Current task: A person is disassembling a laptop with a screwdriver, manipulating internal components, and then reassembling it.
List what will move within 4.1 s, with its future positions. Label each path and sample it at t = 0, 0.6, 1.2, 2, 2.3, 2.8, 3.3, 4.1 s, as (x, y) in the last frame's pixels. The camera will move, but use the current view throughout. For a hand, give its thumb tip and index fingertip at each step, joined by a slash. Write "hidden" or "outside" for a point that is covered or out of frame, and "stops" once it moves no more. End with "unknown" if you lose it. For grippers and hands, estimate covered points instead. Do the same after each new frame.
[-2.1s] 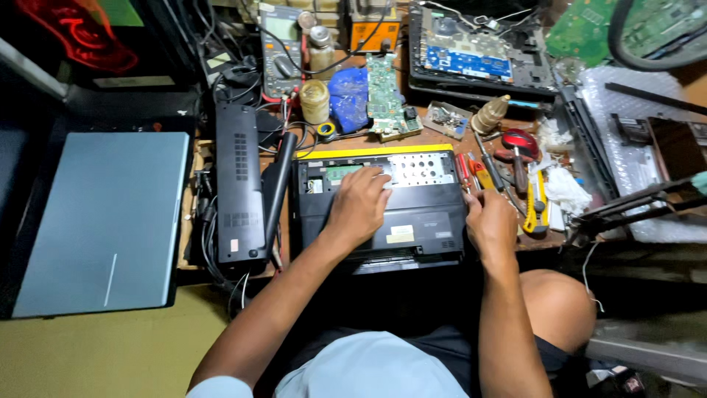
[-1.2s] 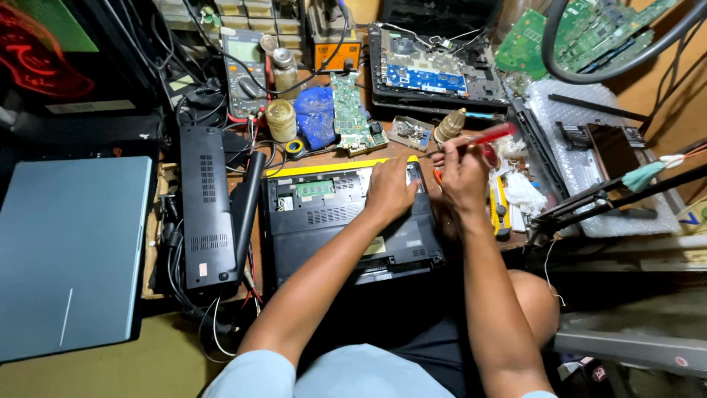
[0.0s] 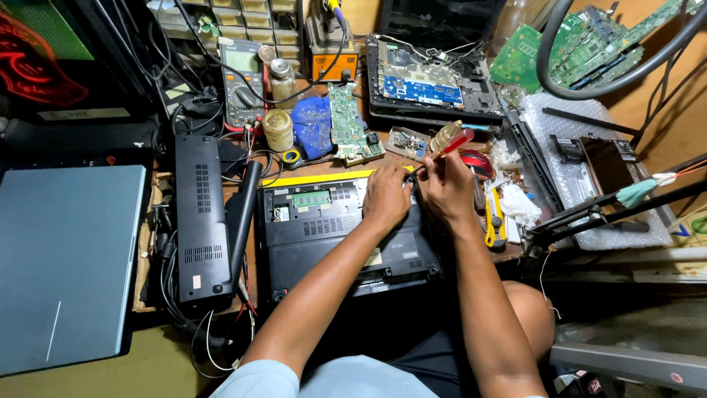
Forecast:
red-handled screwdriver: (444, 153) (435, 138) (425, 132) (435, 129) (437, 136) (435, 138) (433, 135) (442, 137)
right hand: (427, 158)/(431, 161) (420, 142)/(429, 127) (457, 105)/(424, 120) (425, 146)/(415, 143) (421, 148)/(414, 143) (410, 149)/(413, 148) (410, 151)/(413, 144) (426, 152)/(415, 147)

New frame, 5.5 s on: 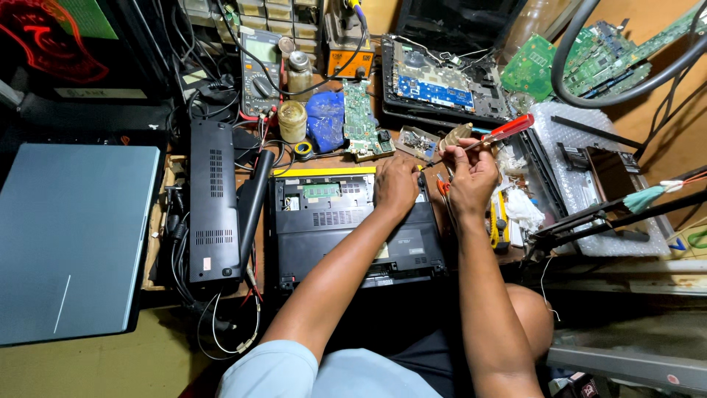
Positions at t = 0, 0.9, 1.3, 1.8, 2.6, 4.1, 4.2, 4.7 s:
red-handled screwdriver: (484, 142) (497, 143) (505, 146) (464, 141) (404, 141) (380, 132) stops
left hand: (418, 175)/(415, 175) (422, 167)/(415, 166) (425, 157)/(414, 161) (375, 163)/(388, 157) (354, 179)/(366, 175) (370, 165)/(371, 171) (374, 165)/(373, 169) (369, 174)/(369, 168)
right hand: (460, 148)/(458, 141) (470, 148)/(470, 143) (476, 149)/(478, 145) (435, 150)/(436, 150) (385, 155)/(383, 152) (364, 146)/(372, 146) (369, 147)/(369, 147) (368, 151)/(364, 144)

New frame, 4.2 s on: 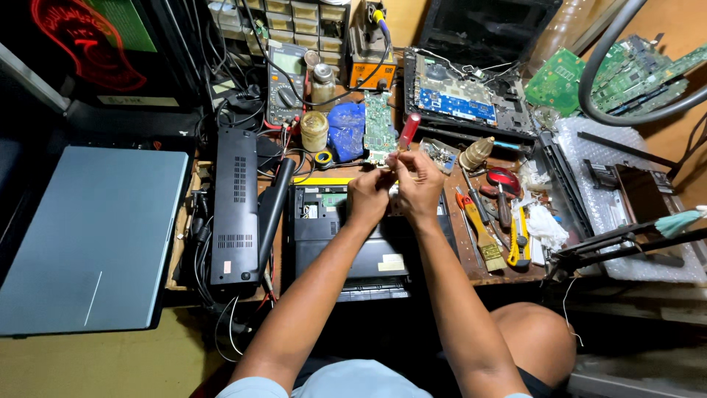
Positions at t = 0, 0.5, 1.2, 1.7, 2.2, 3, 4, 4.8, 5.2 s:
red-handled screwdriver: (403, 144) (404, 144) (405, 141) (402, 139) (406, 146) (461, 134) (430, 172) (455, 145) (434, 168)
left hand: (393, 176)/(392, 179) (388, 184)/(388, 178) (389, 192)/(382, 186) (387, 191)/(381, 186) (384, 192)/(384, 185) (394, 177)/(392, 172) (392, 187)/(389, 187) stops
right hand: (389, 157)/(389, 158) (388, 161)/(384, 154) (386, 165)/(388, 156) (387, 166)/(385, 158) (389, 168)/(384, 162) (433, 153)/(428, 152) (437, 192)/(438, 187) (446, 171)/(438, 161) (409, 184)/(409, 181)

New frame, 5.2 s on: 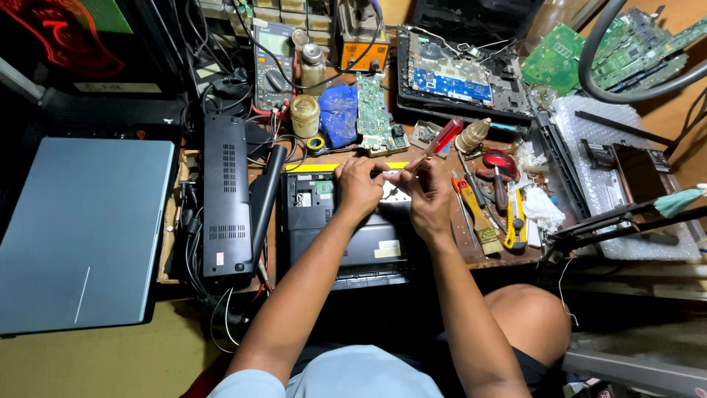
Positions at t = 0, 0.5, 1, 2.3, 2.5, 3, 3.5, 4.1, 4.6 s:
red-handled screwdriver: (429, 153) (413, 154) (399, 153) (406, 156) (407, 161) (419, 158) (452, 149) (462, 147) (455, 147)
perforated metal drive caddy: (395, 191) (395, 191) (395, 191) (395, 191) (395, 191) (395, 191) (409, 186) (411, 184) (404, 182)
left hand: (384, 177)/(387, 171) (384, 176)/(390, 171) (392, 191)/(405, 189) (391, 184)/(389, 182) (373, 176)/(386, 174) (377, 182)/(389, 178) (389, 190)/(393, 184) (392, 188)/(389, 186) (391, 180)/(392, 178)
right hand: (403, 170)/(403, 166) (386, 172)/(390, 170) (407, 150)/(406, 129) (389, 171)/(387, 174) (387, 175)/(395, 181) (398, 175)/(388, 166) (431, 159)/(423, 151) (439, 155)/(435, 147) (441, 158)/(436, 153)

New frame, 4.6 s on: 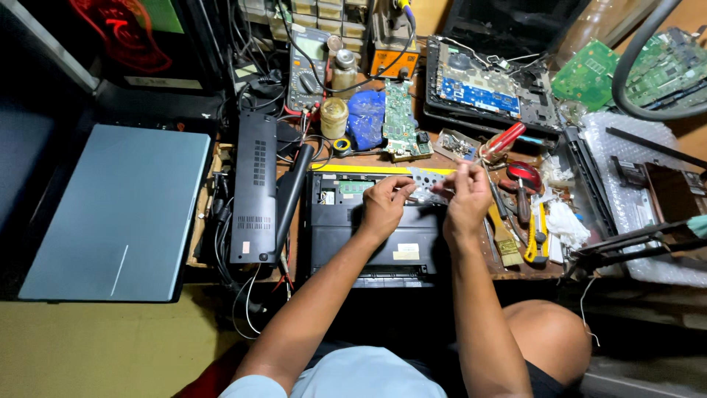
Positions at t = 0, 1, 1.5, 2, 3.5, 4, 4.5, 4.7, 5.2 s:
red-handled screwdriver: (481, 156) (444, 160) (462, 155) (409, 148) (355, 131) (355, 133) (361, 133) (362, 128) (355, 131)
perforated metal drive caddy: (430, 186) (232, 132) stops
left hand: (413, 185)/(415, 183) (232, 145)/(225, 143) (251, 148)/(246, 149) (331, 179)/(339, 166) (357, 165)/(358, 165) (357, 170)/(338, 156) (301, 157)/(322, 161) (296, 156)/(319, 155) (305, 155)/(324, 157)
right hand: (466, 166)/(461, 161) (430, 183)/(421, 180) (438, 171)/(434, 166) (382, 157)/(381, 157) (333, 149)/(336, 141) (343, 151)/(336, 137) (348, 147)/(342, 133) (346, 148)/(344, 145) (351, 147)/(343, 145)

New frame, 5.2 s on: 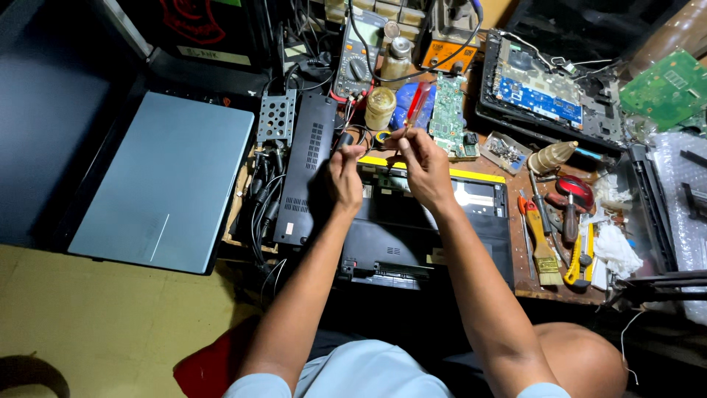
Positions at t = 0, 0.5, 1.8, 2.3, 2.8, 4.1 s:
red-handled screwdriver: (408, 124) (408, 129) (442, 121) (439, 120) (393, 124) (371, 120)
left hand: (349, 143)/(367, 147) (346, 148)/(362, 153) (369, 164)/(375, 156) (363, 153)/(367, 154) (349, 151)/(361, 145) (362, 153)/(372, 149)
right hand: (401, 140)/(393, 137) (395, 145)/(395, 145) (419, 134)/(413, 128) (412, 134)/(410, 128) (374, 141)/(371, 138) (373, 92)/(380, 121)

